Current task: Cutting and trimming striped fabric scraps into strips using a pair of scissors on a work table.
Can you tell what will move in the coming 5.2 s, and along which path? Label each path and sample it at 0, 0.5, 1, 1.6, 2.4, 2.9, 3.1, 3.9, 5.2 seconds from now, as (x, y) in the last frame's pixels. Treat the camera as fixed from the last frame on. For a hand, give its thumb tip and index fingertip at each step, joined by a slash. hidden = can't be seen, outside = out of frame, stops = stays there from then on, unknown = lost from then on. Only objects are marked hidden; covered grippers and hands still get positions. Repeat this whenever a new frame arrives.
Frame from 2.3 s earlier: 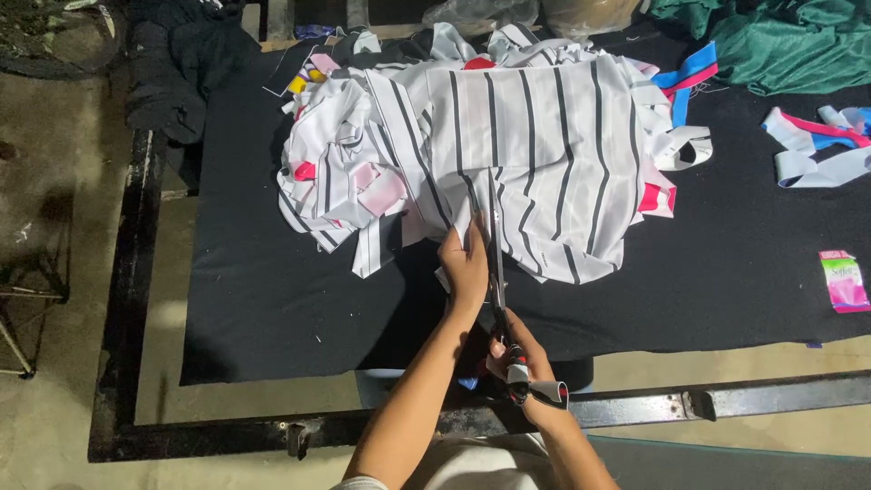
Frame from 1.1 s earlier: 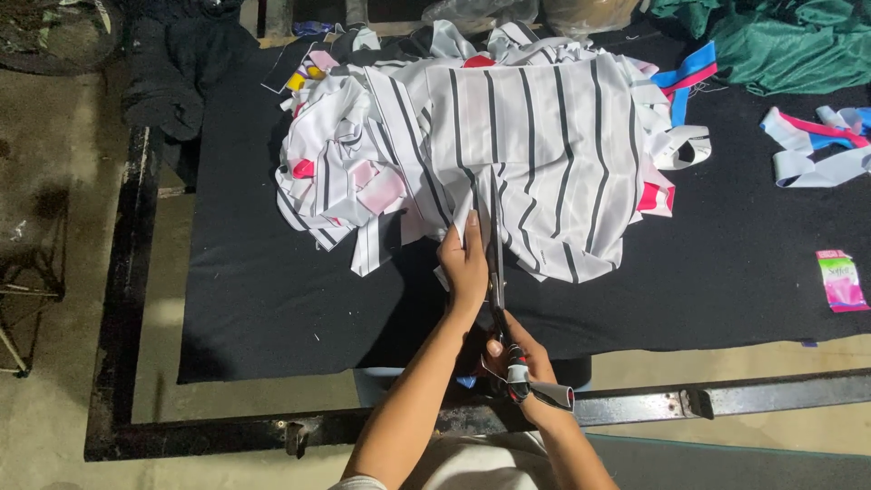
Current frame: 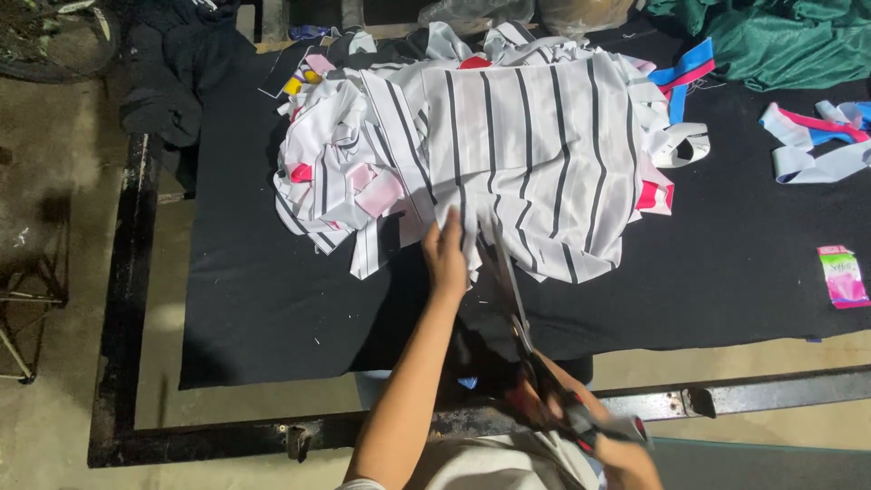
large tailor scissors: (521, 327) (488, 402) (500, 369) (528, 342) (501, 316) (497, 295) (496, 293) (493, 291) (502, 307)
left hand: (453, 211)/(462, 206) (445, 208)/(452, 224) (464, 211)/(471, 210) (464, 205)/(474, 212) (463, 212)/(468, 240) (465, 213)/(473, 244) (462, 215)/(479, 218) (457, 214)/(466, 208) (451, 211)/(452, 203)
right hand: (564, 396)/(535, 352) (540, 459)/(482, 396) (516, 462)/(510, 432) (557, 419)/(510, 370) (510, 374)/(484, 344) (498, 340)/(482, 325) (497, 338)/(481, 327) (497, 337)/(481, 335) (509, 361)/(487, 335)

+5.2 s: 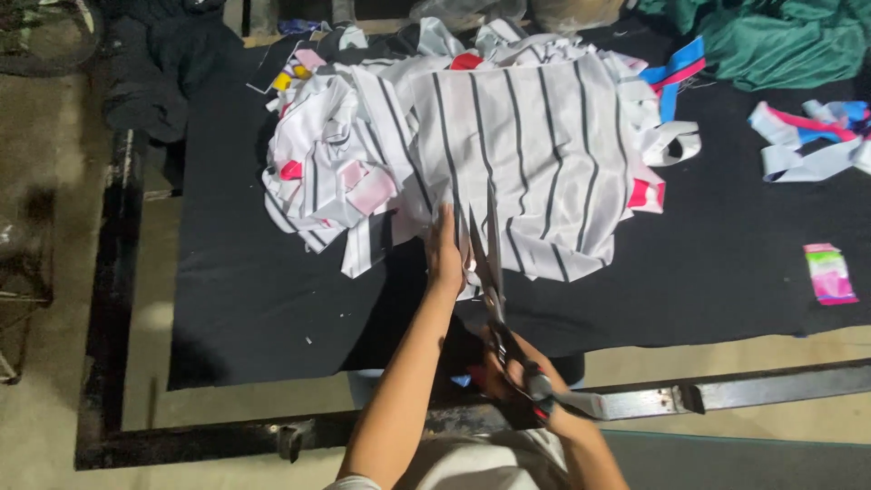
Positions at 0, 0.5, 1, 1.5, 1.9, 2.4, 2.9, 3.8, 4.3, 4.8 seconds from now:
large tailor scissors: (494, 306) (481, 351) (353, 210) (334, 234) stops
white fabric piece with black stripes: (520, 169) (514, 174) (513, 177) (515, 176) (518, 177) (517, 192) (473, 105) (479, 127) (479, 131) (479, 135)
left hand: (444, 210)/(444, 202) (423, 203)/(446, 228) (447, 196)/(459, 226) (475, 202)/(463, 220) (483, 230)/(458, 237) (471, 205)/(448, 205) (444, 148)/(430, 149) (458, 207)/(441, 197) (452, 205)/(439, 192) (434, 194)/(431, 170)
right hand: (501, 361)/(480, 336) (528, 419)/(517, 356) (366, 272)/(372, 235) (349, 275)/(346, 252) (546, 264)/(548, 249) (584, 224)/(578, 204) (588, 154)/(582, 139) (557, 202)/(562, 188) (550, 208)/(551, 190) (455, 276)/(461, 269)

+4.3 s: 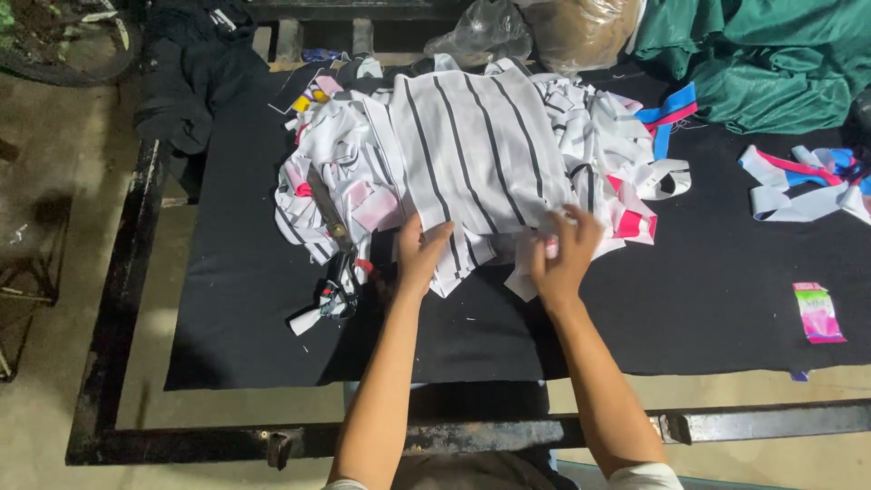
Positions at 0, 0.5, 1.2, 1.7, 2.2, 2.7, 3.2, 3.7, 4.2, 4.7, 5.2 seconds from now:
large tailor scissors: (343, 245) (343, 245) (343, 245) (343, 245) (338, 240) (434, 229) (497, 257) (494, 260) (510, 287) (493, 290) (485, 264)
left hand: (451, 225)/(439, 211) (434, 212)/(433, 191) (445, 210)/(423, 205) (451, 223)/(444, 233) (446, 218)/(439, 233) (451, 221)/(439, 221) (442, 214)/(433, 212) (462, 230)/(456, 221) (429, 211)/(424, 217) (436, 212)/(440, 216) (448, 237)/(430, 216)
right hand: (543, 232)/(545, 215) (451, 293)/(456, 286) (442, 282)/(462, 278) (343, 298)/(351, 260) (327, 285)/(352, 249) (431, 266)/(424, 228) (513, 300)/(484, 267) (537, 334)/(481, 286) (551, 340)/(502, 332) (522, 347)/(491, 341) (478, 313)/(475, 293)

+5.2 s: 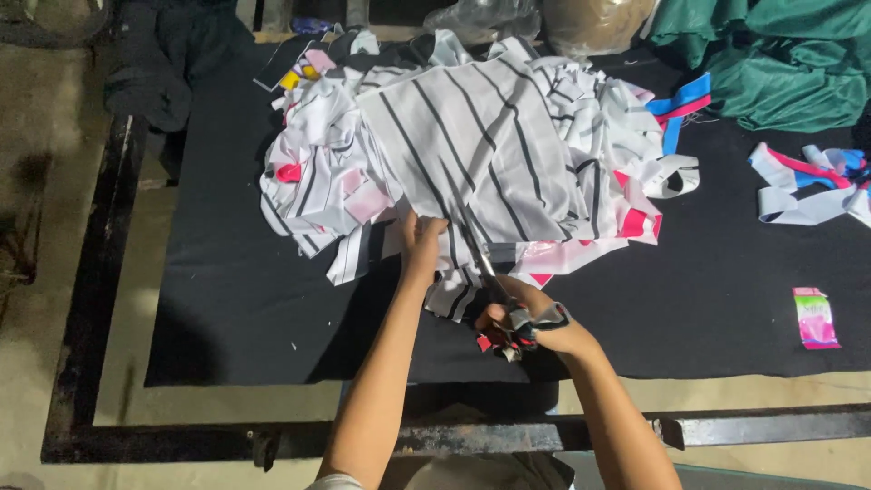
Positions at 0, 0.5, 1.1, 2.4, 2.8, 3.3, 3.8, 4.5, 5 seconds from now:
left hand: (446, 231)/(427, 207) (435, 212)/(432, 214) (432, 213)/(435, 209) (426, 203)/(425, 198) stops
right hand: (478, 320)/(474, 294) (484, 308)/(475, 286) stops

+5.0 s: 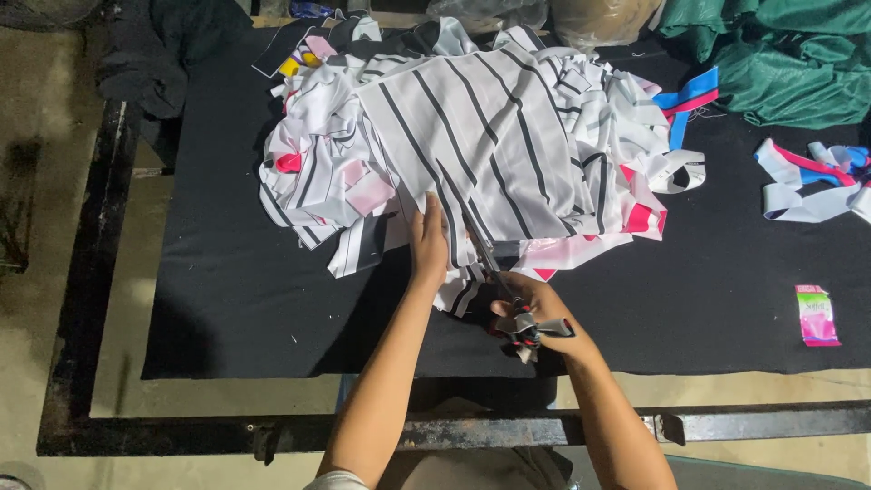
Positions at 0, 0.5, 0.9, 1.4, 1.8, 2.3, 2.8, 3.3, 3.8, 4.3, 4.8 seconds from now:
large tailor scissors: (491, 264) (504, 293) (365, 206) (340, 226) stops
white fabric piece with black stripes: (470, 151) (470, 150) (477, 151) (475, 156) (475, 150) (499, 197) (497, 207) (496, 219) (500, 250) (516, 247) (531, 244)
left hand: (429, 202)/(424, 204) (430, 195)/(435, 211) (444, 197)/(423, 207) (453, 207)/(431, 209) (470, 212)/(460, 210) (459, 206)/(429, 208) (421, 202)/(426, 205) (444, 204)/(426, 178) (426, 208)/(423, 224) (429, 225)/(439, 183) (460, 233)/(450, 229)
right hand: (487, 304)/(487, 285) (532, 359)/(537, 361) (368, 270)/(373, 226) (332, 292)/(330, 238) (542, 225)/(554, 200) (525, 243)/(527, 232) (552, 228)/(557, 228) (547, 231)/(549, 214) (556, 230)/(566, 224) (605, 230)/(601, 219) (612, 234)/(629, 223)

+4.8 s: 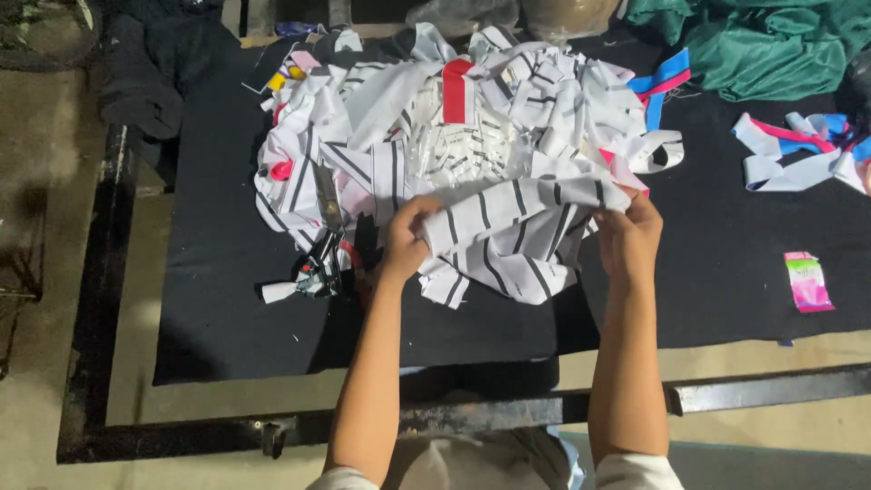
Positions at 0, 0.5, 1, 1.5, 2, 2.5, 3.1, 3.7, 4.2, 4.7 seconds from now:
large tailor scissors: (332, 231) (332, 231) (332, 231) (332, 231) (332, 231) (332, 231) (332, 231) (368, 226) (485, 252) (466, 264)
white fabric piece with black stripes: (514, 229) (518, 225) (560, 238) (496, 186) (494, 173) (477, 164) (475, 177) (484, 169) (477, 168) (474, 171)
left hand: (446, 224)/(436, 221) (416, 204)/(401, 234) (488, 236)/(469, 246) (393, 139)/(393, 144) (417, 186)/(395, 178) (417, 186)/(405, 184) (405, 189)/(398, 189) (395, 247)/(377, 238) (408, 173)/(405, 194) (387, 170)/(380, 198)
right hand: (591, 213)/(606, 201) (621, 221)/(633, 226) (650, 209)/(665, 205) (575, 84)/(584, 59) (458, 155)/(483, 136) (364, 117)/(365, 120) (321, 276)/(332, 230) (395, 199)/(380, 226) (497, 294)/(484, 287) (463, 334)/(455, 309)

